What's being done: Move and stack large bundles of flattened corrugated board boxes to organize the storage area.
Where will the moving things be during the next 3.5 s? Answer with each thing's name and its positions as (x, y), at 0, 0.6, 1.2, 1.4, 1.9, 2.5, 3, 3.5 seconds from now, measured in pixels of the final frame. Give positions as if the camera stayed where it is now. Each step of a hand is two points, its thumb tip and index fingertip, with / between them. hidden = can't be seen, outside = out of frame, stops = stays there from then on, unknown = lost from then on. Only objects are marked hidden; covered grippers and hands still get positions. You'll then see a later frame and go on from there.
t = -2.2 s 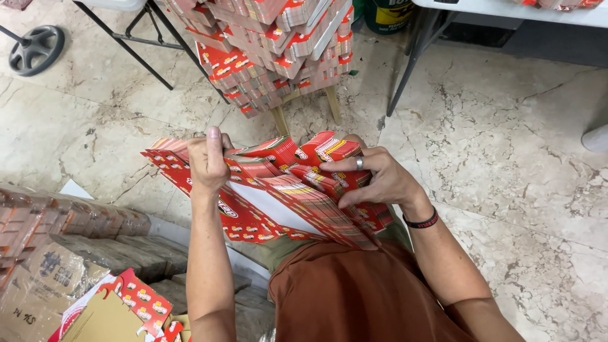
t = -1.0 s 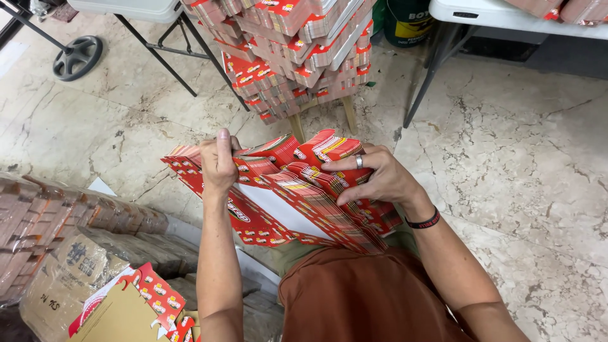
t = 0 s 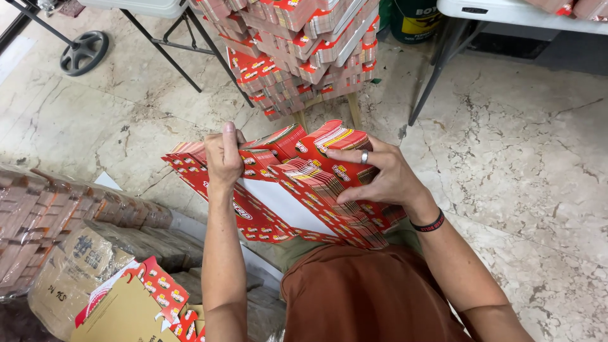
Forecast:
bundle of red flattened boxes: (287, 188) (288, 188) (285, 186) (285, 186) (284, 186) (281, 186) (282, 185) (294, 173)
left hand: (229, 124)/(241, 156) (230, 123)/(245, 154) (234, 124)/(247, 155) (234, 124)/(247, 156) (236, 124)/(246, 156) (241, 124)/(250, 155) (240, 125)/(251, 157) (295, 87)/(284, 121)
right hand: (334, 204)/(328, 151) (339, 198)/(331, 151) (335, 205)/(327, 155) (332, 204)/(326, 155) (333, 190)/(329, 153) (333, 205)/(328, 156) (334, 199)/(328, 157) (369, 150)/(366, 151)

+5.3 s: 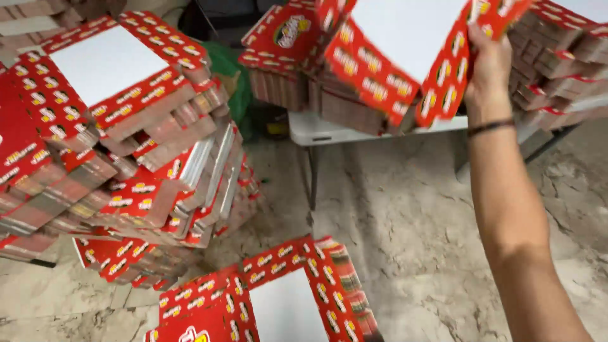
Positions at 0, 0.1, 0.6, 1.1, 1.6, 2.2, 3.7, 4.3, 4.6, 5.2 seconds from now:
bundle of red flattened boxes: hidden hidden hidden (257, 307) (248, 335) (258, 336) outside (38, 115) (37, 116) (38, 108)
thin batch of red flattened boxes: (404, 43) (399, 25) (346, 48) (330, 48) stops
right hand: (467, 33)/(471, 27) (444, 12)/(448, 6) (408, 43)/(414, 41) (368, 223)/(368, 238) (341, 275)/(345, 265) (360, 287)/(366, 279) outside (167, 31)/(201, 53) (190, 91)/(210, 76) (174, 76)/(208, 82)

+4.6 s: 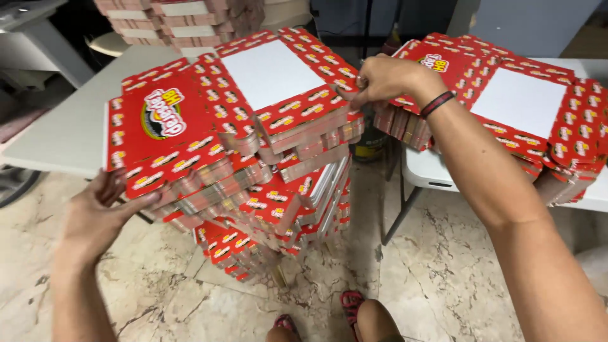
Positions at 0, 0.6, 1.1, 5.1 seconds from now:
bundle of red flattened boxes: (228, 109) (231, 105) (225, 99) (291, 96)
left hand: (150, 196)/(116, 170) (144, 184)/(127, 177) (161, 179)/(141, 166) unknown
right hand: (350, 109)/(375, 99) (344, 94)/(369, 104) (341, 96)/(370, 103) (599, 100)/(603, 111)

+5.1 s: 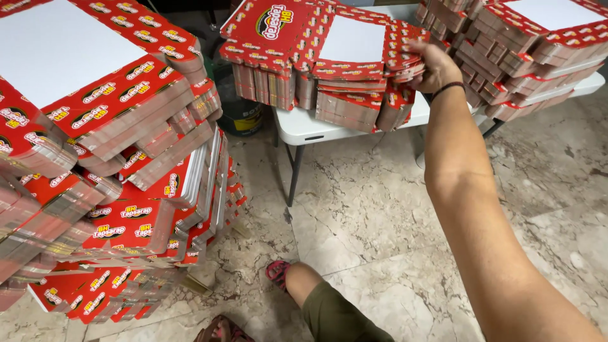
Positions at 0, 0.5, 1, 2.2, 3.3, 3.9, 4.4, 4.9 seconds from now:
second bundle of red flattened boxes: (323, 43) (368, 45) (388, 142) (382, 164) outside outside outside outside
right hand: (406, 43)/(411, 52) (436, 63)/(433, 60) (412, 219)/(399, 216) (428, 201)/(405, 199) outside (422, 328)/(407, 293) (393, 273)/(399, 254) (403, 244)/(377, 237)

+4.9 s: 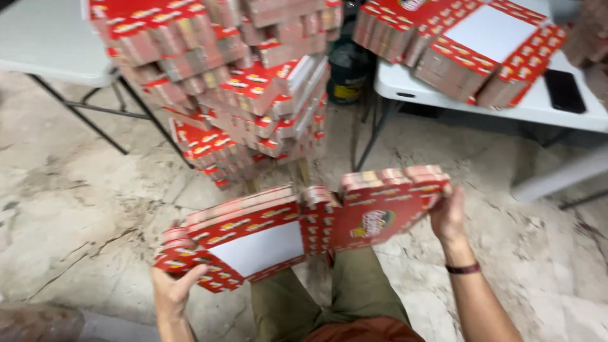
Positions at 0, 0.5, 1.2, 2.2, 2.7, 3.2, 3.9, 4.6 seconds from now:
second bundle of red flattened boxes: (309, 228) (306, 224) (302, 221) (311, 224) (311, 227) (305, 218) (296, 255) (291, 255)
left hand: (206, 265)/(192, 247) (187, 262)/(157, 242) (185, 256)/(181, 240) unknown
right hand: (448, 188)/(425, 177) (453, 169)/(436, 189) (428, 177)/(414, 189) (412, 203)/(413, 165) (408, 218)/(410, 188) (381, 197)/(412, 205) (331, 195)/(344, 172) (298, 183)/(319, 173)

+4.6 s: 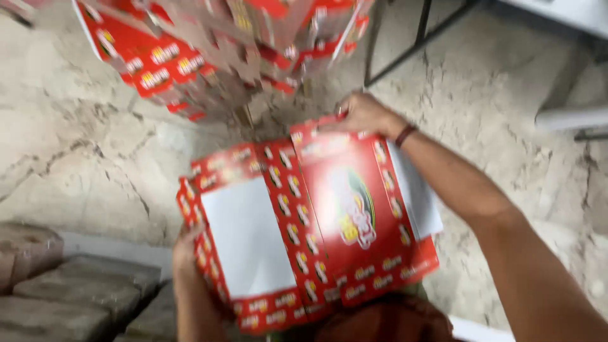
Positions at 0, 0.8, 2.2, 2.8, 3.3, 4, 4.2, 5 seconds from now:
second bundle of red flattened boxes: (304, 223) outside outside outside outside outside outside outside
left hand: (207, 223)/(207, 220) (311, 273)/(293, 287) outside outside/(146, 320) outside outside outside outside
right hand: (320, 134)/(354, 123) (308, 277)/(353, 234) outside outside outside outside outside outside

